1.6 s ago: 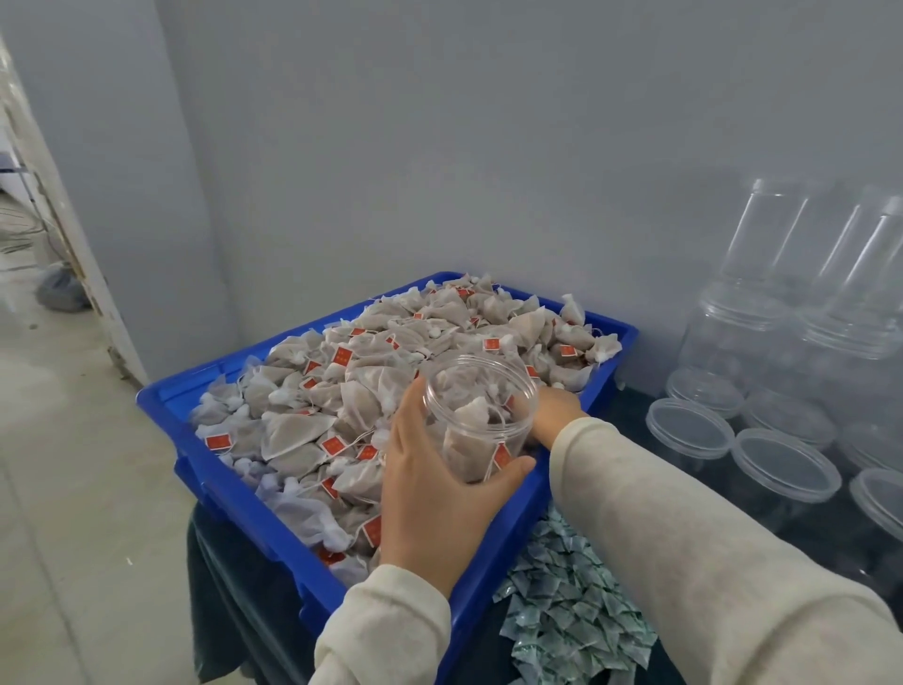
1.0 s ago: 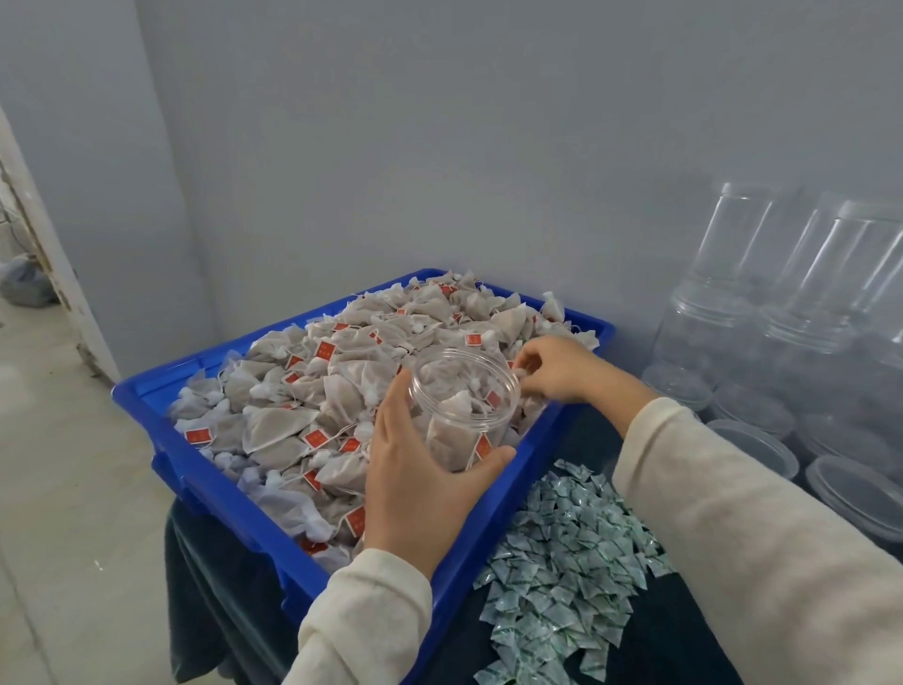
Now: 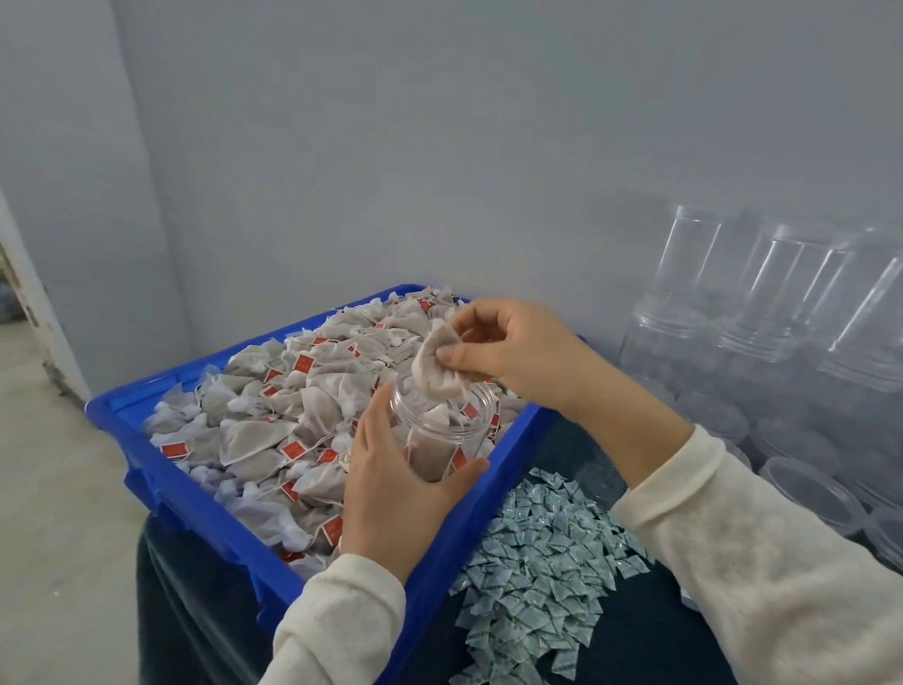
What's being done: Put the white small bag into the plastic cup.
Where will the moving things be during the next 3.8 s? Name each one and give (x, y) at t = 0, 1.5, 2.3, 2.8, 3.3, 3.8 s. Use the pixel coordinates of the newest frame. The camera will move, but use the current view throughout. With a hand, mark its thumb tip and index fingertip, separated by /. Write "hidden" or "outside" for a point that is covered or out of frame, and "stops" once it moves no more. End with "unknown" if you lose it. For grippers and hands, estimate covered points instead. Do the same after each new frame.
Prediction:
clear plastic cup: (442, 422) (425, 413) (428, 413) (429, 416) (434, 416) (427, 425)
white tea bag: hidden hidden hidden (478, 375) (454, 321) (426, 390)
right hand: (432, 355)/(437, 343) (463, 402)/(463, 421) (453, 463)/(457, 460) (460, 381)/(482, 382) (436, 306)/(452, 292) (392, 380)/(428, 367)

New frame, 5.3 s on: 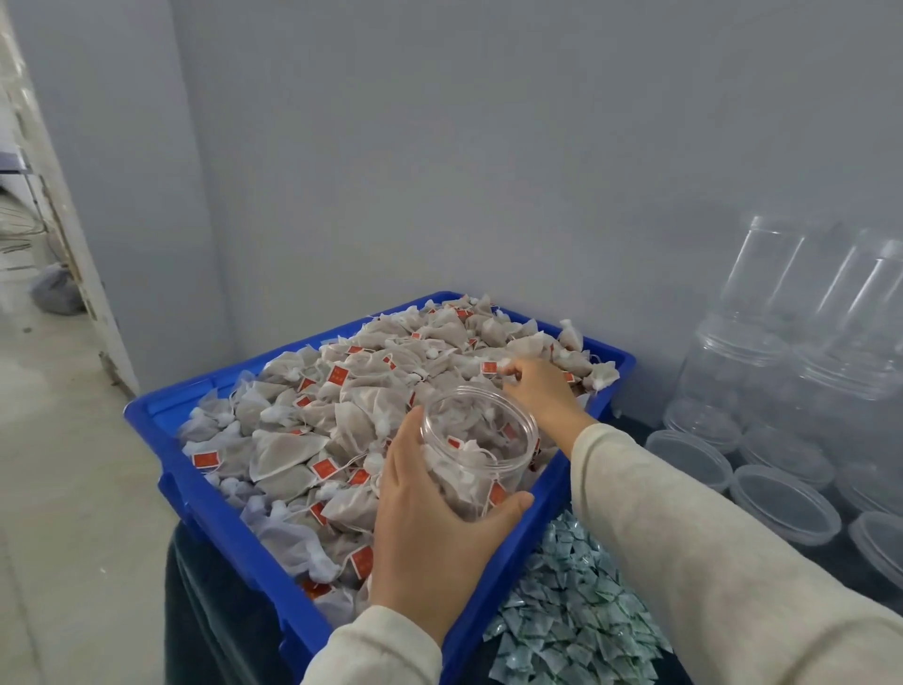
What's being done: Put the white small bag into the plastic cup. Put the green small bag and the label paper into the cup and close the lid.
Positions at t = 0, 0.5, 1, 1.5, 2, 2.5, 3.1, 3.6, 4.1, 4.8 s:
clear plastic cup: (477, 449) (478, 448) (480, 450) (477, 459) (476, 460) (473, 465) (491, 456) (530, 475) (609, 650) (633, 683)
white tea bag: (529, 347) (525, 350) (523, 356) (489, 390) (482, 440) (474, 460) (493, 471) (546, 496) outside outside
left hand: (543, 507)/(437, 397) (543, 517)/(436, 405) (543, 510)/(441, 401) (544, 509)/(439, 401) (544, 507)/(447, 400) (537, 506)/(447, 406) (550, 515)/(452, 404) (621, 569)/(487, 412) outside/(575, 588) outside/(598, 607)
right hand: (503, 381)/(497, 376) (496, 375)/(499, 375) (527, 354)/(532, 347) (488, 396)/(500, 379) (499, 421)/(495, 427) (497, 430)/(431, 428) (533, 365)/(491, 462) (685, 569)/(668, 598) (640, 659)/(635, 624) (737, 634)/(747, 646)

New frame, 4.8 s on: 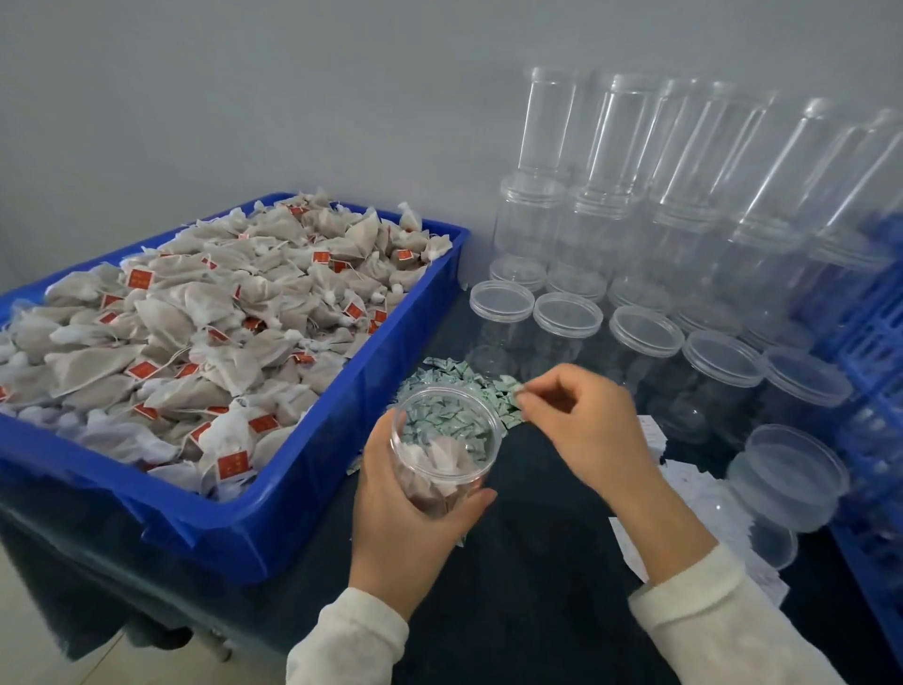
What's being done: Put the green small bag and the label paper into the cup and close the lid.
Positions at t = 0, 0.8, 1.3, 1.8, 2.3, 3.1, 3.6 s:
clear plastic cup: (443, 449) (535, 490) (566, 493) (563, 485) (558, 485) (555, 482) (543, 487)
white tea bag: (443, 458) (519, 482) (566, 497) (563, 487) (559, 488) (557, 488) hidden
small green packet: (516, 397) (534, 460) (545, 500) (544, 494) (541, 494) (536, 495) (531, 495)
white label paper: (650, 431) (650, 431) (650, 431) (635, 427) (636, 427) (656, 406) (569, 457)
left hand: (494, 505)/(413, 407) (606, 552)/(531, 431) (606, 568)/(550, 452) (603, 560)/(543, 444) (600, 559)/(535, 442) (599, 554)/(536, 443) (598, 553)/(527, 440)
right hand: (514, 396)/(516, 399) (530, 490)/(513, 501) (660, 401)/(655, 403) (628, 420)/(645, 403) (633, 418)/(640, 407) (643, 398)/(654, 395) (565, 437)/(570, 449)

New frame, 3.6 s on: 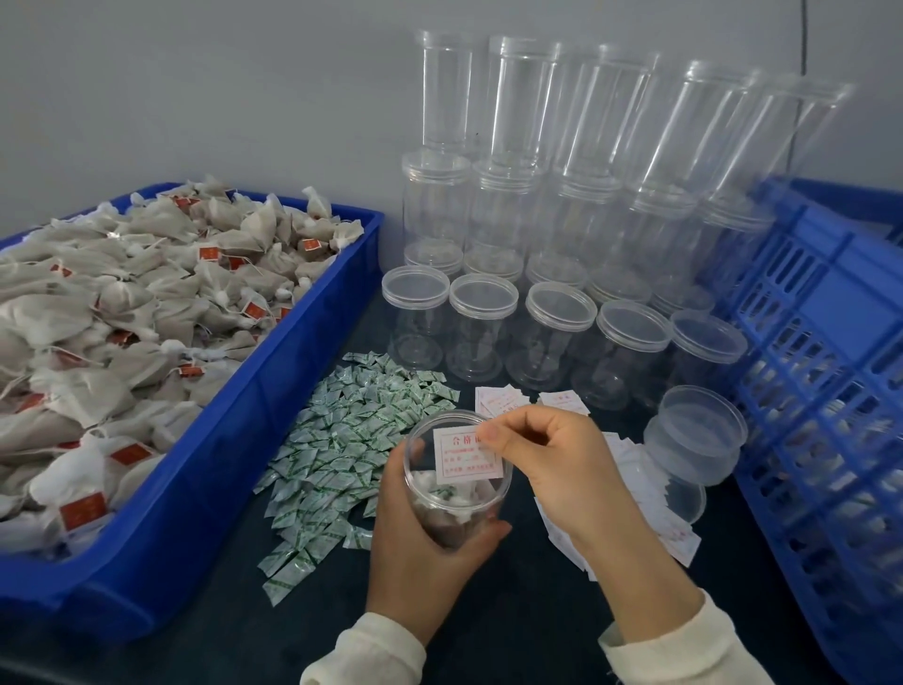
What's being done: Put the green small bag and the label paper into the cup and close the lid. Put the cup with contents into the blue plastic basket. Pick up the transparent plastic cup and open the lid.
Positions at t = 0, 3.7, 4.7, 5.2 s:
left hand: (514, 542)/(436, 436) (483, 530)/(453, 464) unknown
right hand: (474, 428)/(477, 440) outside unknown

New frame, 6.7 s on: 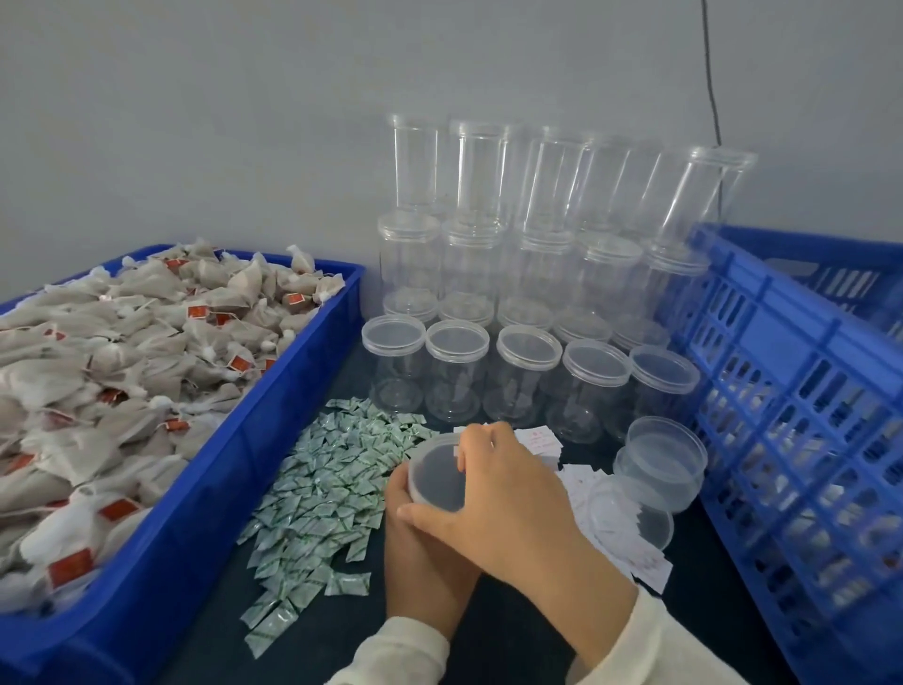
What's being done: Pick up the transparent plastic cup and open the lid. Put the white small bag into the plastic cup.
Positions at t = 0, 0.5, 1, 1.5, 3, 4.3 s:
clear plastic cup: (442, 501) (439, 513) (453, 519) (457, 522) (455, 508) (456, 506)
clear plastic lid: (443, 470) (435, 479) (454, 490) (440, 485) (457, 414) (679, 447)
left hand: (474, 521)/(446, 469) (502, 535)/(437, 453) (505, 537)/(438, 454) (503, 536)/(436, 457) (506, 548)/(444, 461) (502, 548)/(439, 453)
right hand: (395, 507)/(454, 457) (418, 515)/(423, 442) (398, 494)/(450, 460) (410, 519)/(431, 455) (483, 455)/(398, 398) (651, 461)/(696, 433)

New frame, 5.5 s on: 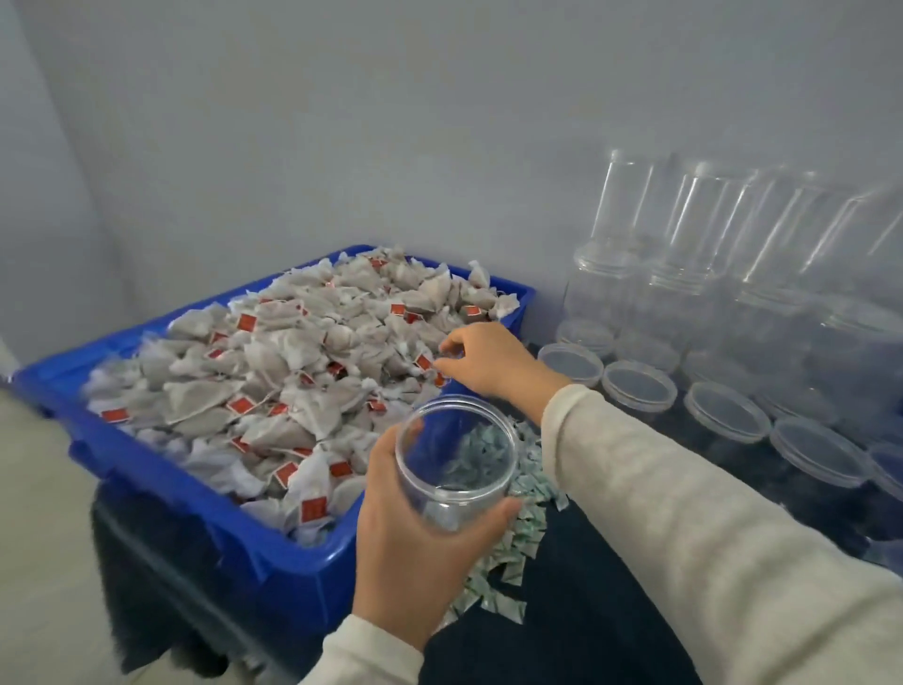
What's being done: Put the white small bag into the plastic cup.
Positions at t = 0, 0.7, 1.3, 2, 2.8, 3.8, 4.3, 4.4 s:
clear plastic cup: (456, 466) (432, 448) (440, 449) (447, 462) (446, 460) (441, 456) (449, 459) (451, 458)
white tea bag: hidden (404, 334) (445, 297) (447, 433) hidden hidden hidden hidden
white tea bag: hidden hidden hidden hidden hidden (345, 338) (359, 321) (364, 309)
left hand: (526, 511)/(434, 414) (497, 498)/(408, 395) (514, 497)/(424, 408) (508, 498)/(422, 409) (511, 499)/(431, 410) (512, 500)/(436, 400) (515, 505)/(431, 410) (515, 507)/(427, 407)
right hand: (433, 361)/(444, 358) (391, 340)/(401, 325) (437, 291)/(434, 284) (427, 447)/(451, 435) (436, 430)/(448, 438) (340, 355)/(345, 337) (361, 320)/(361, 313) (365, 303)/(368, 295)

